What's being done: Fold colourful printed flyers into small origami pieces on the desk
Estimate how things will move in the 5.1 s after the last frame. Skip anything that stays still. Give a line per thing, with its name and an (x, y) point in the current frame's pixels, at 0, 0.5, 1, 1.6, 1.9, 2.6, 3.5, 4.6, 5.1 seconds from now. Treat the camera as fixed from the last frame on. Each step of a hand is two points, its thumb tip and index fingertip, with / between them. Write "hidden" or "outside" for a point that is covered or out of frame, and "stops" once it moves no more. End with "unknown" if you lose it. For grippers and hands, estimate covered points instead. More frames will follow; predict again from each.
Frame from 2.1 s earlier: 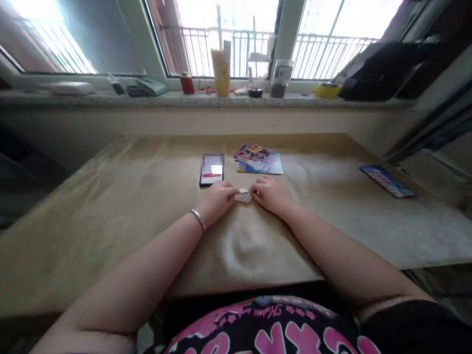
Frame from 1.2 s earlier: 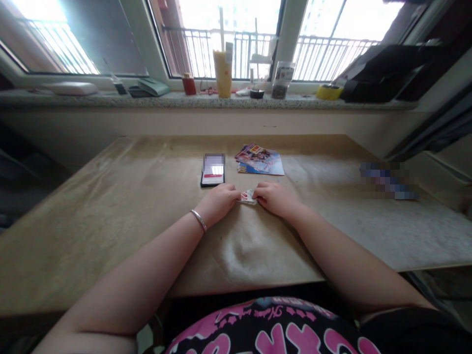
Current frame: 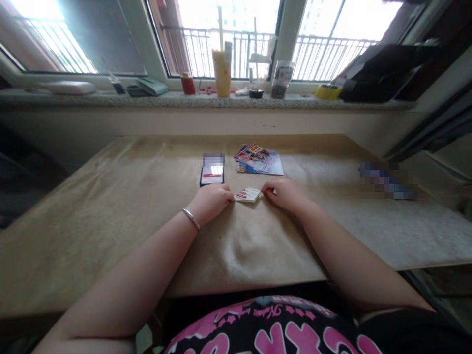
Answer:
left hand: (229, 199)/(233, 203) (231, 198)/(238, 200) (227, 196)/(230, 199) (234, 196)/(232, 196) (241, 193)/(239, 191) (243, 191)/(244, 187) (247, 190)/(247, 186) (239, 185)/(241, 191) (245, 201)/(248, 190)
right hand: (268, 191)/(263, 193) (252, 199)/(250, 195) (254, 197)/(253, 196) (255, 192)/(253, 192) (254, 188)/(255, 187) (246, 192)/(245, 194) (247, 191)/(244, 183) (247, 191)/(249, 193) (250, 188)/(249, 187)

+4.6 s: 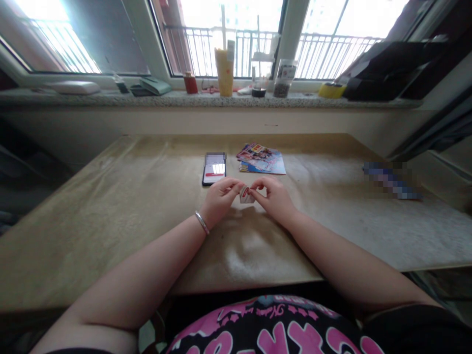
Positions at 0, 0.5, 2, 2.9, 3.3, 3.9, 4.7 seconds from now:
white and red folded paper flyer: (246, 194) (250, 193) (250, 196) (252, 195) (253, 194) (251, 185) (252, 189)
left hand: (243, 185)/(244, 191) (248, 201)/(251, 189) (236, 211)/(254, 209) (247, 205)/(252, 200) (249, 202)/(247, 200) (249, 191)/(245, 188) (252, 189)/(251, 191)
right hand: (250, 191)/(252, 192) (253, 188)/(252, 187) (251, 196)/(248, 182) (257, 192)/(255, 189) (260, 203)/(253, 187) (257, 186)/(256, 188) (258, 188)/(256, 192)

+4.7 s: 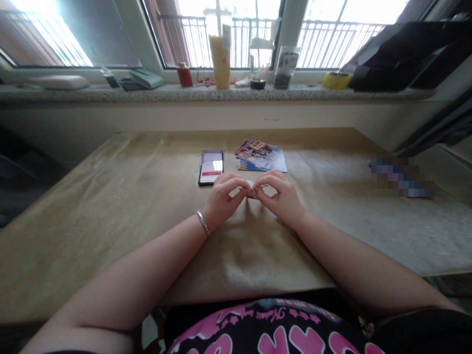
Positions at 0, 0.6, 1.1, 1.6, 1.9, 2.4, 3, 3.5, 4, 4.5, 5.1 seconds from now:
left hand: (250, 189)/(249, 192) (252, 191)/(249, 191) (251, 188)/(247, 190) (248, 187)/(250, 185) (249, 189)/(248, 191) (247, 191)/(249, 193) (253, 196)/(251, 191) (250, 191)/(252, 190) (248, 192)/(250, 195) (241, 187)/(244, 187) (244, 201)/(249, 201)
right hand: (256, 188)/(255, 192) (257, 189)/(254, 190) (257, 189)/(255, 191) (257, 188)/(255, 189) (256, 190)/(254, 191) (256, 191)/(254, 192) (256, 190)/(256, 194) (256, 189)/(253, 190) (254, 195)/(251, 195) (257, 193)/(255, 196) (254, 200)/(251, 199)

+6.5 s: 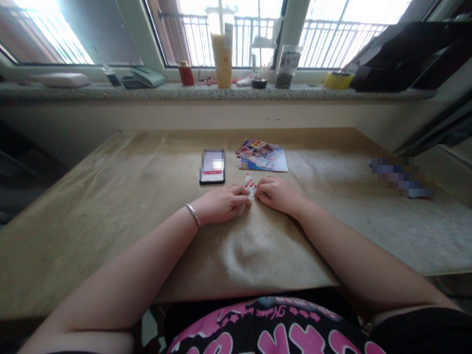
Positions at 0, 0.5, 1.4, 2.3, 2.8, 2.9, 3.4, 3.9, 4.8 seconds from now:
left hand: (239, 206)/(252, 207) (244, 206)/(254, 199) (244, 199)/(246, 196) (243, 193)/(240, 189) (243, 193)/(240, 185) (243, 193)/(240, 185) (241, 190)/(242, 188) (242, 189)/(245, 192) (241, 193)/(248, 194)
right hand: (258, 195)/(256, 199) (253, 191)/(248, 185) (251, 184)/(249, 176) (255, 194)/(255, 188) (251, 193)/(252, 184) (251, 192)/(253, 185) (253, 187)/(252, 188) (254, 189)/(250, 190) (258, 190)/(249, 193)

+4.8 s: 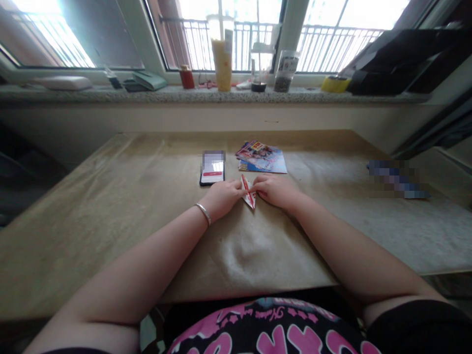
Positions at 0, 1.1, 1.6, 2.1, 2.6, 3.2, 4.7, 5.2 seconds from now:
left hand: (241, 194)/(248, 195) (233, 196)/(237, 199) (237, 197)/(239, 199) (241, 197)/(247, 194) (241, 197)/(242, 193) (243, 200)/(244, 195) (241, 200)/(247, 203) (242, 201)/(249, 206)

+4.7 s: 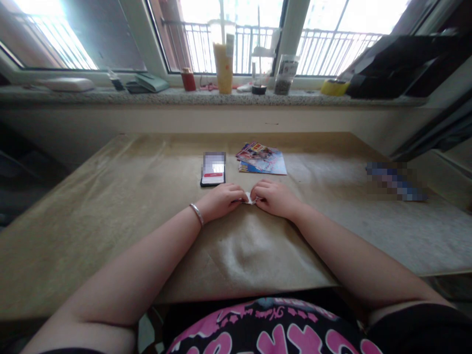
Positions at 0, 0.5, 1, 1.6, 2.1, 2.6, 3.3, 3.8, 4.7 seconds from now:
left hand: (242, 201)/(247, 204) (242, 202)/(249, 207) (247, 205)/(246, 206) (245, 202)/(243, 201) (245, 200)/(245, 196) (243, 195)/(245, 193) (243, 194)/(245, 191) (242, 192)/(244, 193) (241, 194)/(244, 195)
right hand: (258, 200)/(253, 202) (257, 200)/(251, 202) (255, 199)/(252, 198) (255, 202)/(252, 191) (252, 203)/(250, 180) (250, 202)/(251, 184) (252, 197)/(253, 191) (253, 192)/(253, 192) (255, 192)/(249, 195)

